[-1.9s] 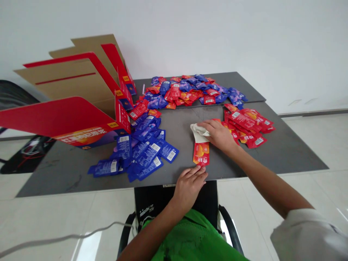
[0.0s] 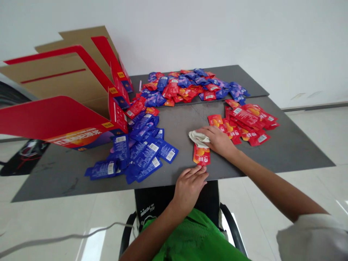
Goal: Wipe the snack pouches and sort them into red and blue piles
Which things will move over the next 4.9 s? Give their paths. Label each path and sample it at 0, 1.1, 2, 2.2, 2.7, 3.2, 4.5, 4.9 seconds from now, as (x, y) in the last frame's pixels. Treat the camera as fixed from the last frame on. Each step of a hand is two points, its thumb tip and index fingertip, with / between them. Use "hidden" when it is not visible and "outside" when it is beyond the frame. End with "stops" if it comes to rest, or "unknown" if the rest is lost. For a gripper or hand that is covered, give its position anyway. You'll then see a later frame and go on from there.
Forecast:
white cloth: (199, 138) (227, 150) (243, 164) (242, 165) (240, 170) (240, 170) (236, 166) (238, 166)
red snack pouch: (202, 155) (204, 151) (200, 154) (206, 155) (266, 105) (246, 113) (249, 114) (249, 114)
left hand: (206, 181)/(209, 175) (210, 168)/(209, 160) (200, 148)/(199, 156) (204, 147)/(202, 159) (267, 107)/(266, 118) (249, 114)/(248, 124) (218, 99)/(213, 94) (215, 93)/(209, 89)
right hand: (202, 141)/(196, 131) (226, 152)/(228, 139) (243, 160)/(244, 152) (242, 161)/(242, 153) (241, 165)/(238, 157) stops

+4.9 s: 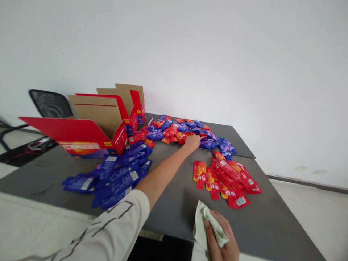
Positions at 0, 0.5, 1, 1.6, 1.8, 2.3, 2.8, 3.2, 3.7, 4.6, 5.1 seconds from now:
white cloth: (207, 226) (209, 229) (209, 227) (209, 227) (210, 228) (209, 225) (173, 193) (176, 181) (179, 169) (168, 204) (171, 197)
red snack pouch: hidden (194, 170) (172, 200) (176, 190) (175, 188) (176, 192) (177, 183) (176, 197) (177, 194) (179, 189) (177, 187)
left hand: (203, 143)/(200, 139) (188, 162)/(191, 166) (170, 184)/(164, 195) (177, 183)/(177, 174) (183, 214)/(183, 195) (175, 240)/(176, 221) (175, 240)/(176, 222) (175, 239)/(175, 225) stops
right hand: (208, 224)/(209, 213) (207, 223)/(210, 213) (207, 220)/(211, 211) (207, 220)/(212, 211) (207, 220)/(213, 211) (206, 215)/(212, 207) (177, 195)/(170, 185) (179, 184)/(174, 172) (181, 173)/(178, 164) (175, 205)/(165, 193) (177, 198)/(169, 185)

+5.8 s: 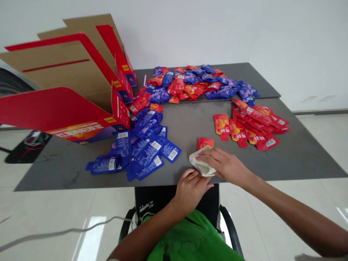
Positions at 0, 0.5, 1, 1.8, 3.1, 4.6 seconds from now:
white cloth: (202, 162) (207, 131) (203, 134) (255, 168) (250, 168) (205, 138)
red snack pouch: (206, 147) (205, 154) (206, 153) (207, 153) (203, 151) (202, 155)
left hand: (213, 184)/(211, 178) (213, 184)/(212, 177) (213, 184)/(212, 178) (213, 168)/(205, 152) (215, 182)/(214, 169) (208, 184)/(205, 172)
right hand: (209, 162)/(198, 154) (210, 134)/(204, 123) (207, 138)/(201, 129) (254, 164)/(258, 157) (249, 161)/(250, 154) (207, 141)/(201, 130)

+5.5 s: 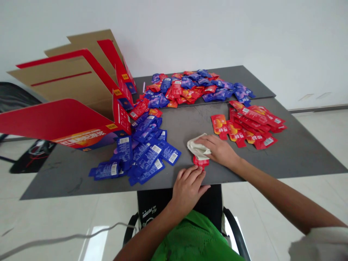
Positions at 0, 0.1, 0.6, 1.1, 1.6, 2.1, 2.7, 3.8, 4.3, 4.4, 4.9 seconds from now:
white cloth: (198, 147) (198, 137) (199, 157) (226, 152) (241, 168) stops
red snack pouch: (201, 159) (201, 154) (200, 144) (200, 152) (201, 147) (202, 143) (236, 105) hidden (251, 108) (254, 108) (269, 106)
left hand: (209, 185)/(206, 173) (209, 185)/(206, 173) (209, 185)/(206, 175) (209, 172)/(206, 163) (220, 158)/(200, 147) (204, 158)/(203, 163) (247, 110)/(249, 120) unknown
right hand: (202, 151)/(194, 143) (202, 139)/(196, 132) (203, 158)/(193, 151) (227, 153)/(226, 140) (239, 165)/(241, 157) (239, 165)/(240, 156) (239, 167)/(238, 159) stops

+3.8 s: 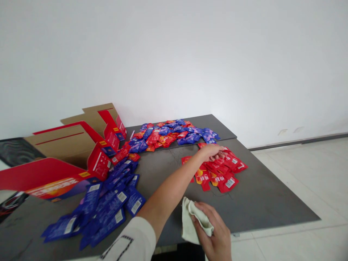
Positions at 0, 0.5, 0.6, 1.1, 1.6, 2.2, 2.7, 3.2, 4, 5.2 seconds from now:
white cloth: (194, 220) (194, 220) (194, 220) (195, 220) (195, 220) (194, 219) (195, 217) (197, 216) (198, 216) (150, 212)
red snack pouch: hidden (218, 148) (220, 148) (229, 147) stops
red snack pouch: hidden hidden hidden hidden hidden hidden hidden (184, 141) (154, 202) (152, 200)

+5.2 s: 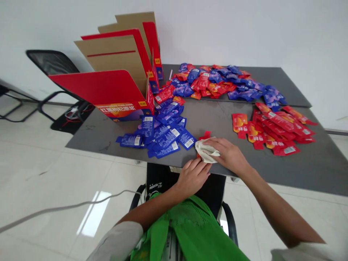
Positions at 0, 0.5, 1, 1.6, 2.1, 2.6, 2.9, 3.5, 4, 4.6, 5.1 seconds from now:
white cloth: (207, 151) (209, 146) (210, 129) (207, 127) (203, 138) (204, 157) (206, 128) (206, 139) (205, 160) (239, 143) (244, 162)
red snack pouch: (203, 143) (204, 150) (205, 150) (205, 149) (205, 151) (205, 144) (205, 149) (205, 152) (205, 145) (208, 146) (204, 149)
left hand: (209, 174)/(211, 163) (211, 174)/(210, 165) (210, 173)/(210, 166) (210, 173)/(210, 166) (210, 173)/(209, 166) (210, 172)/(206, 171) (209, 173)/(209, 167) (210, 173)/(210, 166) (209, 172)/(204, 173) (214, 149)/(214, 145) (208, 138)/(205, 131)
right hand: (210, 152)/(205, 143) (212, 146)/(206, 136) (212, 130)/(209, 121) (209, 130)/(205, 121) (204, 140)/(199, 132) (207, 158)/(198, 151) (209, 130)/(204, 122) (207, 141)/(202, 133) (208, 163)/(200, 153) (237, 142)/(241, 131) (244, 159)/(246, 152)

